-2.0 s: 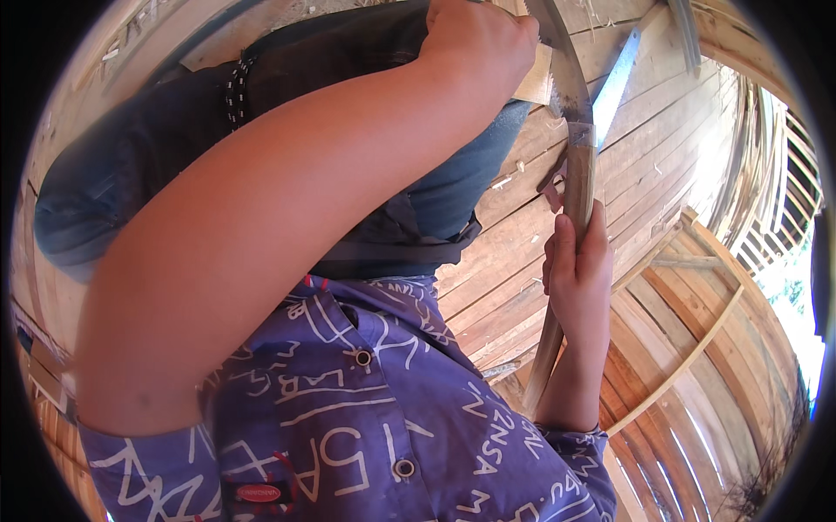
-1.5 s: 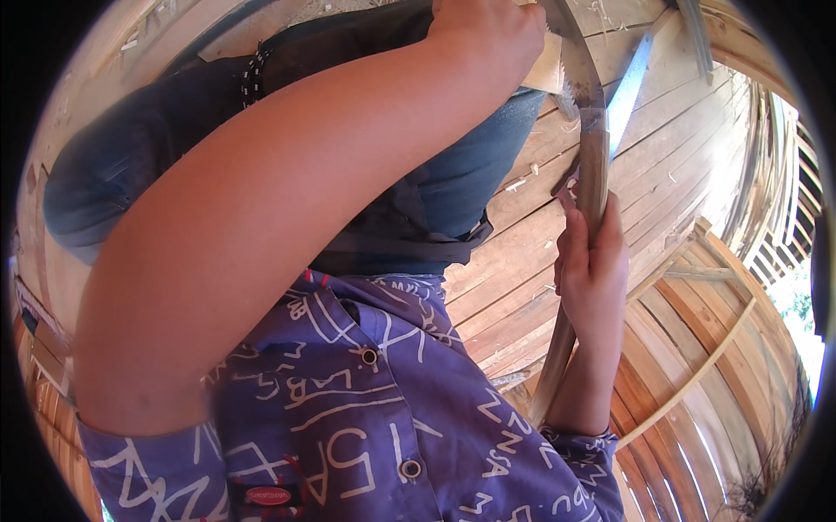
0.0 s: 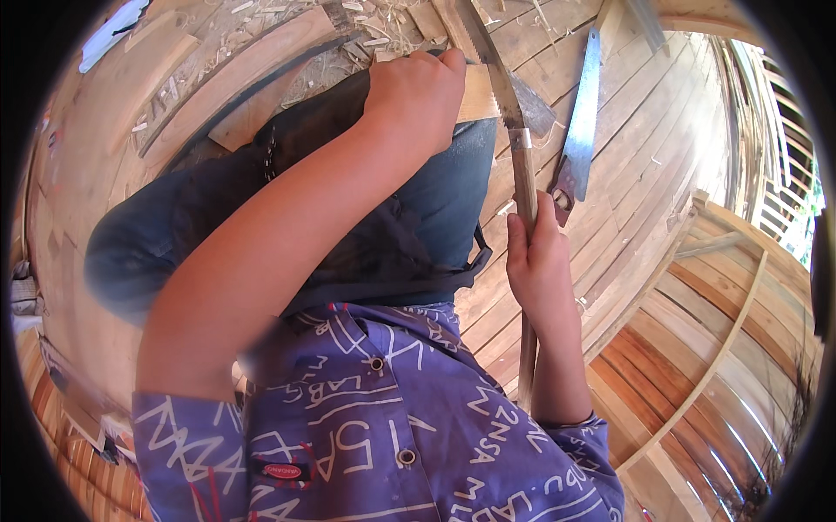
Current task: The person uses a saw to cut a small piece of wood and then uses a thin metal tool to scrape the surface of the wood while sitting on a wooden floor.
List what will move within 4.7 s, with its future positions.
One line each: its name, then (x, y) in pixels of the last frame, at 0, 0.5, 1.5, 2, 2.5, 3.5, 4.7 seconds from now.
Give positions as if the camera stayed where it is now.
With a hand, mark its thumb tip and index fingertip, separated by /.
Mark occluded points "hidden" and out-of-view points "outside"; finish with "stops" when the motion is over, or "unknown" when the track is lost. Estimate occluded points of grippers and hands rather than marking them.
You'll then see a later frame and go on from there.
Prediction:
narrow saw with long wooden handle: (521, 149) (522, 149) (524, 149) (526, 151) (522, 144) (539, 132) (542, 130)
small pale wood piece: (475, 93) (474, 94) (476, 93) (479, 96) (476, 94) (496, 84) (501, 90)
left hand: (422, 107)/(432, 72) (425, 111)/(433, 74) (468, 121)/(441, 68) (468, 122)/(445, 68) (473, 129)/(446, 70) (499, 125)/(466, 73) (495, 127)/(464, 73)

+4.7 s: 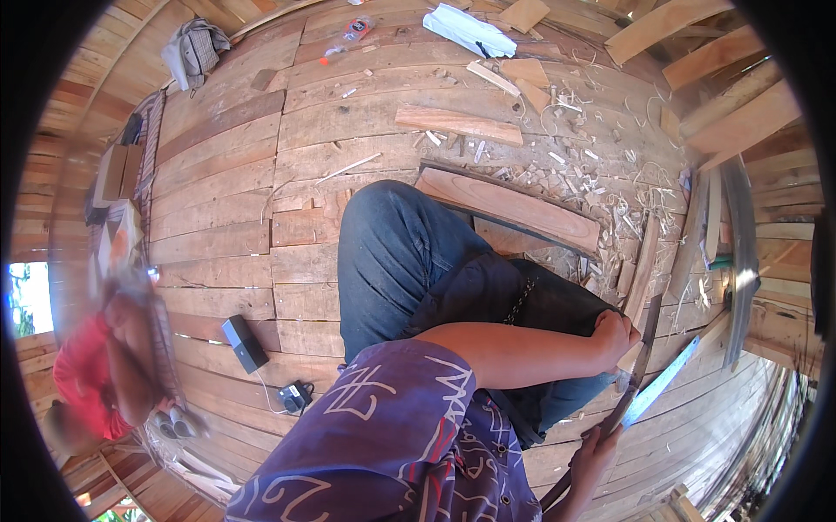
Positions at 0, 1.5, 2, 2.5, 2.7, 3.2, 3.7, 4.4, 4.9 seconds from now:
narrow saw with long wooden handle: (631, 391) (631, 391) (633, 390) (632, 389) (631, 389) (631, 391) (631, 391) (614, 425) (607, 442)
right hand: (597, 431)/(620, 421) (596, 432)/(620, 422) (596, 432)/(618, 422) (596, 430)/(616, 421) (597, 430)/(615, 421) (595, 430)/(613, 424) (595, 430)/(614, 421) (582, 454)/(599, 446) (572, 470)/(592, 464)

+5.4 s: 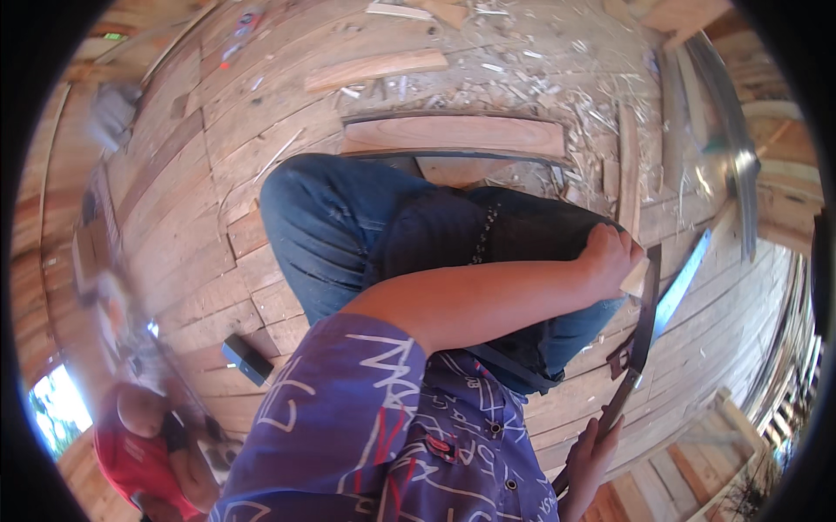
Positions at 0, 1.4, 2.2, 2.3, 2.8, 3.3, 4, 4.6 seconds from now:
narrow saw with long wooden handle: (631, 381) (644, 316) (638, 332) (638, 349) (640, 352) (638, 360) (643, 368) (648, 335)
right hand: (594, 414)/(608, 405) (617, 365)/(624, 352) (609, 378)/(623, 363) (605, 391)/(620, 376) (605, 394)/(618, 379) (606, 402)/(616, 387) (605, 407)/(616, 392) (614, 390)/(623, 374)

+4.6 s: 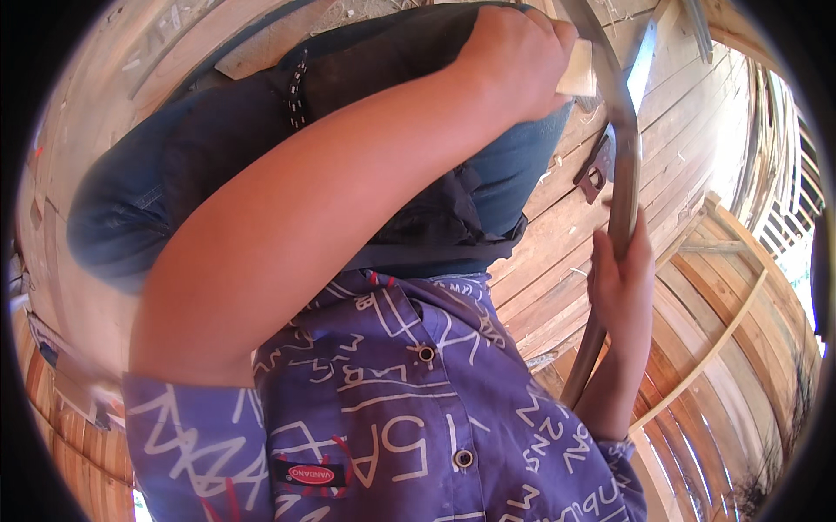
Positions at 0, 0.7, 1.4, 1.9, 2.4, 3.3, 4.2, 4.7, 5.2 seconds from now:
narrow saw with long wooden handle: (628, 154) (635, 193) (641, 183) (638, 144) (627, 141) outside (308, 17) (312, 12) outside
small pale wood piece: (576, 69) (576, 60) (595, 87) (588, 68) (577, 54) outside outside outside outside
left hand: (551, 95)/(545, 41) (560, 88)/(542, 29) (555, 90)/(552, 40) (563, 91)/(548, 32) (564, 83)/(534, 28) (184, 19)/(147, 16) (197, 3)/outside outside outside
right hand: (602, 240)/(608, 213) (607, 261)/(614, 233) (607, 248)/(619, 221) (611, 232)/(629, 201) (606, 230)/(615, 201) (337, 78)/(326, 28) (369, 98)/(363, 51) (376, 93)/(370, 50) (345, 57)/(346, 19)

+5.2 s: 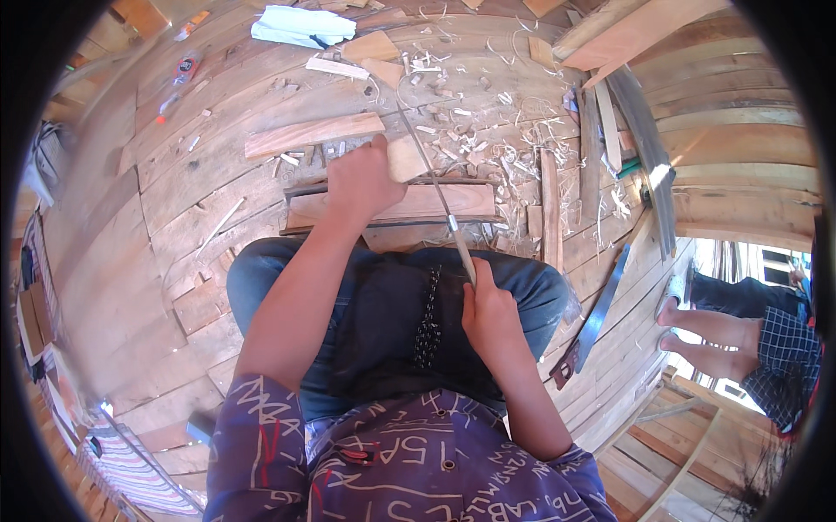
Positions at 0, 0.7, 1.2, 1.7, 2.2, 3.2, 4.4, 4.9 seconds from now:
narrow saw with long wooden handle: (453, 224) (458, 213) (458, 223) (480, 235) (500, 261) (485, 262) (515, 236) (503, 236)
small pale wood piece: (405, 158) (414, 162) (418, 168) (426, 156) (441, 171) (443, 188) (433, 225) (437, 194)
left hand: (395, 186)/(379, 154) (391, 174)/(391, 151) (409, 188)/(393, 167) (412, 181)/(417, 151) (429, 202)/(436, 154) (420, 223)/(443, 177) (410, 242)/(405, 218) (433, 224)/(415, 187)
right hand: (468, 288)/(473, 264) (471, 280)/(477, 258) (471, 287)/(476, 263) (489, 279)/(497, 274) (515, 290)/(522, 300) (511, 298)/(519, 308) (509, 290)/(501, 306) (501, 285)/(510, 272)

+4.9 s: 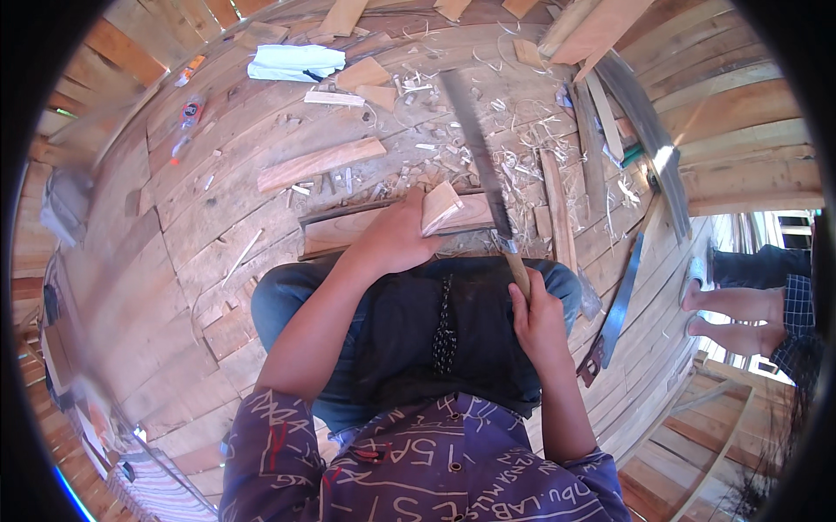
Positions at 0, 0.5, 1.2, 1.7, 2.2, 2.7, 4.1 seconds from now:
narrow saw with long wooden handle: (507, 240) (493, 240) (489, 243) (475, 230) (441, 206) (447, 206) (463, 224)
small pale wood piece: (440, 207) (446, 214) (446, 221) (441, 213) (421, 205) (431, 206) (429, 205)
left hand: (439, 236)/(419, 204) (441, 245)/(426, 213) (441, 249)/(428, 219) (428, 233)/(421, 216) (410, 221)/(408, 204) (418, 224)/(416, 207) (417, 216)/(418, 204)
right hand: (510, 287)/(518, 275) (506, 280)/(513, 264) (506, 284)/(512, 270) (494, 264)/(504, 257) (469, 242)/(482, 241) (477, 244)/(487, 244) (493, 259)/(506, 258)

